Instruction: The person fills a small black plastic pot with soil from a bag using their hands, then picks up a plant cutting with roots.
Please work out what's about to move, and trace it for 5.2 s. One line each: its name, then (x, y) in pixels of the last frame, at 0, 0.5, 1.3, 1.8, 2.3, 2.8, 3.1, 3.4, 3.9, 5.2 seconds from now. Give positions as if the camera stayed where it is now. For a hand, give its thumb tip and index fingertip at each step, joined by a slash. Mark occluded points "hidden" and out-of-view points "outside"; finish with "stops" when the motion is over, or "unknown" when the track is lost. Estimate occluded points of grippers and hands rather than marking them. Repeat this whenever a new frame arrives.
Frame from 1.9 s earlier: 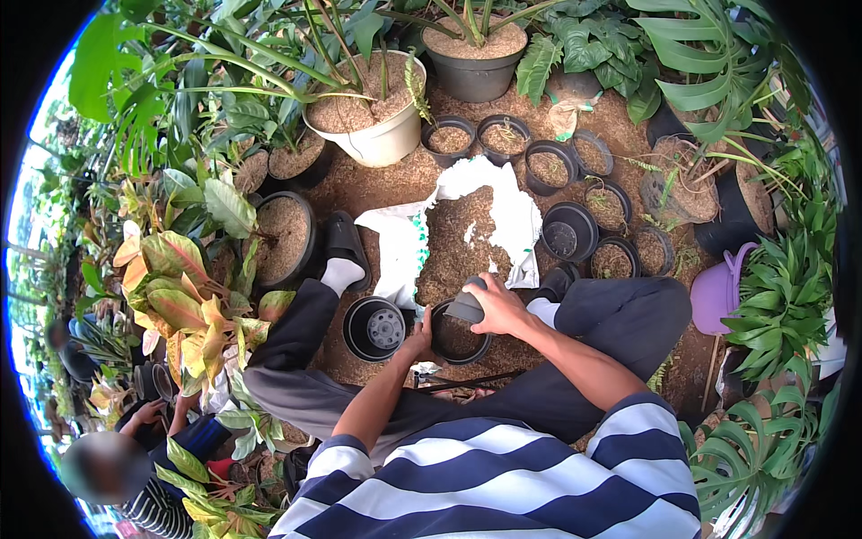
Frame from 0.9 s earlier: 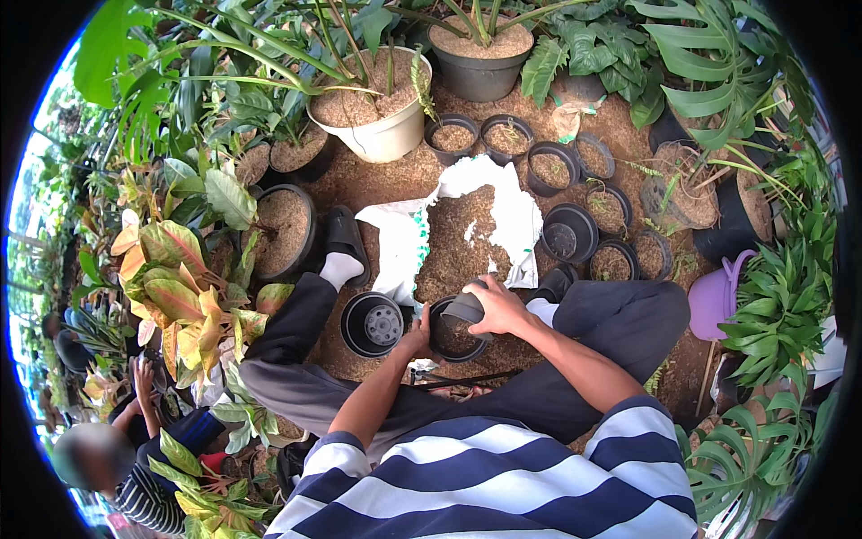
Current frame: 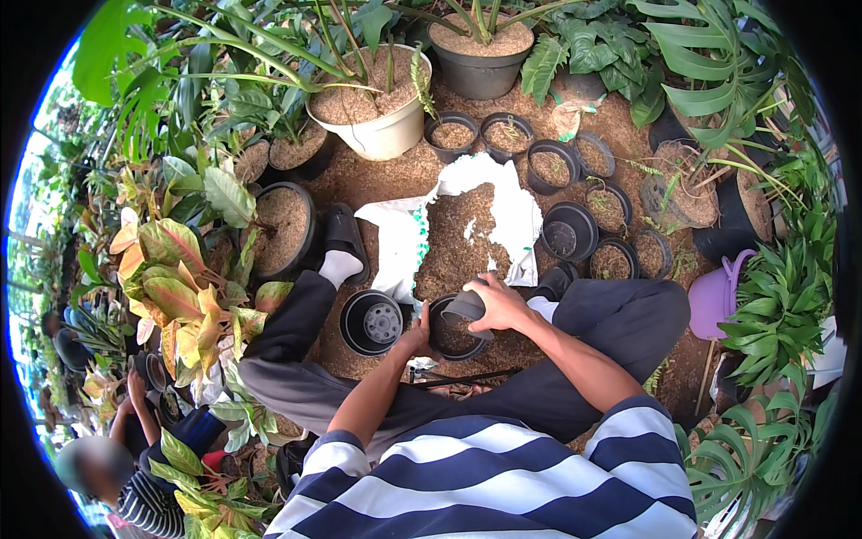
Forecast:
small dark gray plastic pot: (467, 302) (471, 298) (473, 300) (474, 292) (473, 295) (468, 303) (461, 302) (470, 278) (496, 257) (497, 266)
torn white sack of potting soil: (455, 232) (455, 232) (455, 232) (455, 231) (457, 231) (457, 233) (456, 233) (455, 232) (455, 232) (484, 228)
left hand: (443, 363)/(422, 303) (442, 364)/(421, 302) (436, 316)/(410, 289) (410, 280)/(399, 277) (397, 279)/(391, 280) (401, 280)/(396, 284) (401, 282)/(396, 284) (404, 281)/(398, 284) (404, 281)/(399, 284) (430, 286)/(424, 289)
right hand: (474, 329)/(469, 288) (477, 323)/(474, 283) (477, 323)/(474, 284) (476, 320)/(475, 279) (473, 321)/(474, 282) (472, 329)/(468, 285) (467, 330)/(461, 288) (470, 299)/(483, 259) (490, 266)/(512, 255) (429, 266)/(430, 268)

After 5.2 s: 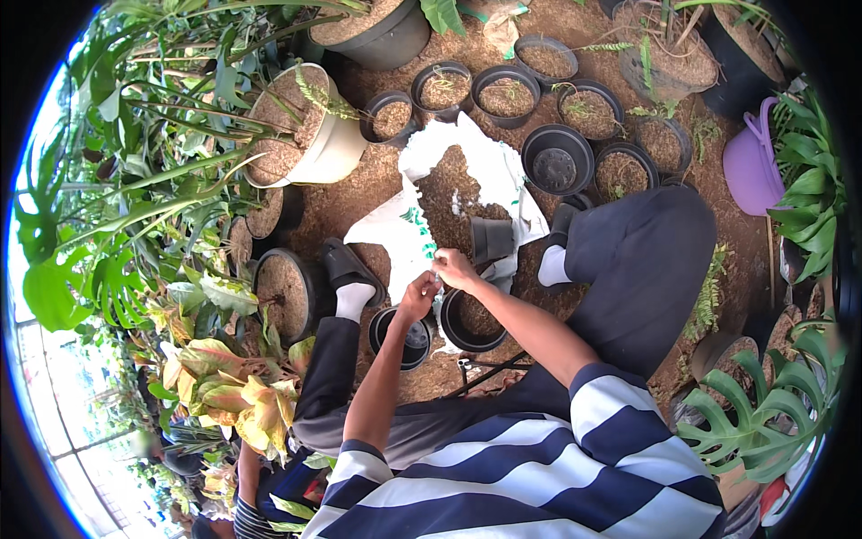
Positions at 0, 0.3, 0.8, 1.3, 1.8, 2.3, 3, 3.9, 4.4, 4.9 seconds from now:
torn white sack of potting soil: (448, 216) (450, 214) (447, 215) (451, 214) (451, 217) (453, 217) (440, 218) (438, 222) (439, 227) (430, 237)
left hand: (439, 282)/(435, 287) (403, 276)/(383, 270) (403, 282)/(399, 282) (429, 272)/(429, 269) (429, 275)/(429, 274) (435, 281)/(435, 280) (407, 281)/(406, 279) (425, 285)/(425, 284) (429, 293)/(427, 292) (401, 309)/(390, 300)
right hand: (429, 262)/(433, 263) (441, 249)/(444, 246) (460, 243)/(464, 244) (468, 242)/(472, 242) (463, 246)/(468, 242) (465, 248)/(468, 245) (463, 253)/(467, 250) (468, 255)/(472, 253) (470, 258)/(473, 254) (449, 265)/(450, 262)

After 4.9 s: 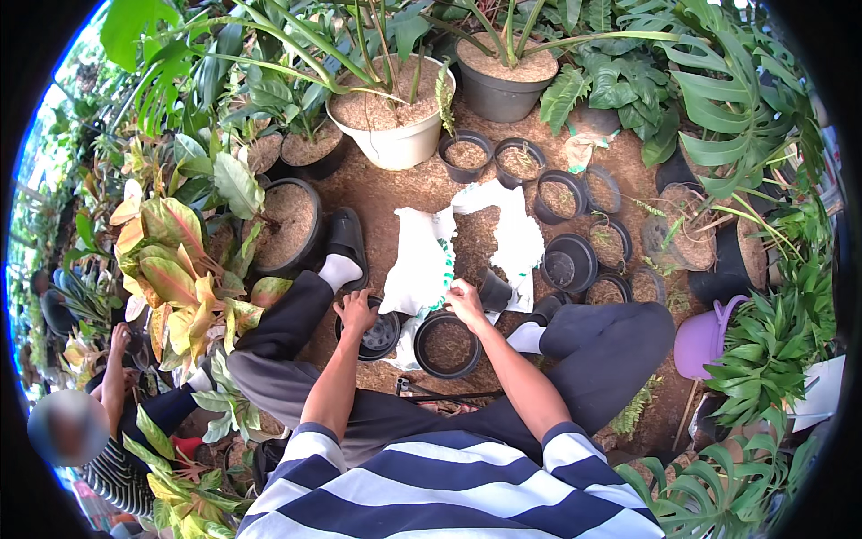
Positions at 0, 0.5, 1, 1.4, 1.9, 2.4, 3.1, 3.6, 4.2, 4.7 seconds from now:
left hand: (373, 307)/(368, 294) (344, 320)/(341, 315) (398, 308)/(394, 299) (417, 304)/(418, 295) (417, 304)/(420, 296) (415, 302)/(415, 300) (390, 299)/(379, 273) (399, 306)/(388, 290) (421, 264)/(400, 248) (421, 268)/(399, 252)
right hand: (445, 292)/(446, 291) (399, 319)/(391, 299) (420, 303)/(421, 294) (446, 286)/(460, 280) (448, 284)/(455, 284) (455, 285)/(456, 285) (455, 290)/(459, 289) (466, 288)/(473, 280) (477, 298)/(502, 281) (472, 298)/(498, 279)

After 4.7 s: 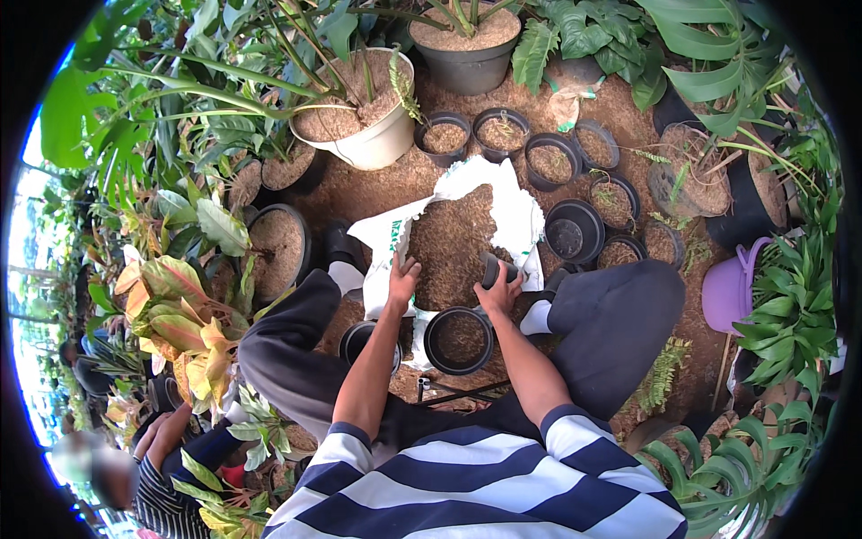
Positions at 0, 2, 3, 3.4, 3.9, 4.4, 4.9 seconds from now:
small dark gray plastic pot: (497, 272) (472, 298) (510, 250) (491, 268) (483, 268) (466, 309) (466, 315)
left hand: (419, 266)/(395, 253) (444, 329)/(441, 328) (447, 330)/(447, 324) (449, 330)/(450, 325) (451, 331)/(453, 325) (450, 327)/(449, 324) (438, 291)/(428, 278)
right hand: (478, 286)/(501, 260) (484, 308)/(491, 267) (514, 261)/(535, 235) (494, 272)/(517, 252) (489, 270)/(508, 260) (483, 321)/(480, 280) (478, 331)/(475, 289)

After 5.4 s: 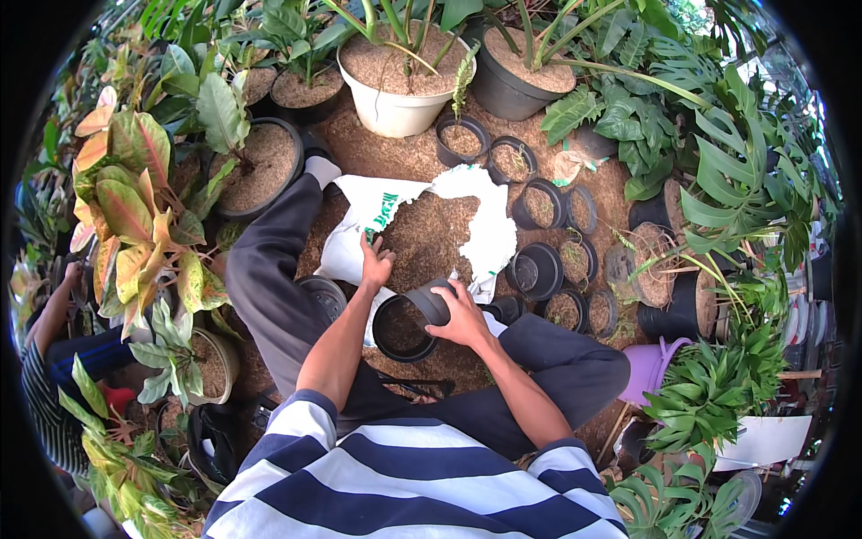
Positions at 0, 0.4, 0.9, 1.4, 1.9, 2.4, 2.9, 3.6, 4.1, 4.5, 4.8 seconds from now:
small dark gray plastic pot: (431, 302) (435, 303) (446, 288) (482, 258) (493, 207) (458, 226) (471, 250) (446, 290) (433, 295) (429, 304) (424, 304)
left hand: (392, 257)/(363, 232) (394, 260)/(369, 234) (403, 260)/(398, 252) (422, 271)/(413, 259) (407, 264)/(391, 251) (404, 262)/(387, 256) (408, 266)/(396, 261) (398, 310)/(387, 294) (374, 315)/(370, 310) (367, 311)/(369, 307) (361, 308)/(362, 303)
right hand: (432, 329)/(438, 289) (437, 319)/(449, 284) (448, 303)/(465, 272) (483, 271)/(504, 261) (478, 222)/(500, 201) (452, 247)/(462, 217) (464, 259)/(481, 248) (458, 303)/(458, 268) (437, 327)/(434, 284) (436, 335)/(431, 292) (435, 334)/(431, 292)

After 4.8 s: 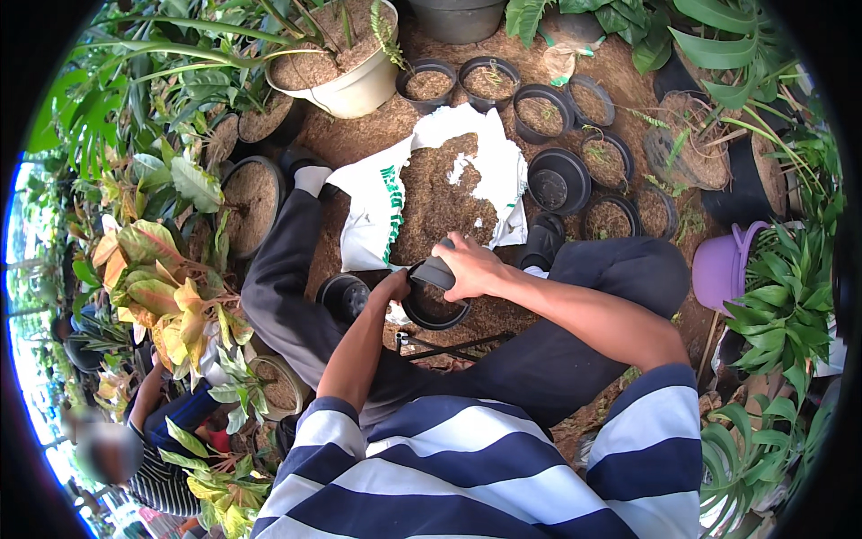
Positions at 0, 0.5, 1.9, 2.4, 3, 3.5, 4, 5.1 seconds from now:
small dark gray plastic pot: (435, 268) (440, 268) (449, 255) (447, 260) (488, 207) (477, 204) (474, 209) (462, 213)
left hand: (404, 284)/(406, 279) (407, 285)/(410, 279) (407, 243)/(386, 225) (416, 245)/(407, 233) (425, 248)/(411, 237) stops
right hand: (455, 296)/(440, 253) (459, 295)/(443, 253) (461, 286)/(450, 242) (461, 280)/(453, 238) (485, 222)/(503, 191) (469, 223)/(491, 194) (467, 224)/(490, 201) (467, 220)/(479, 196)

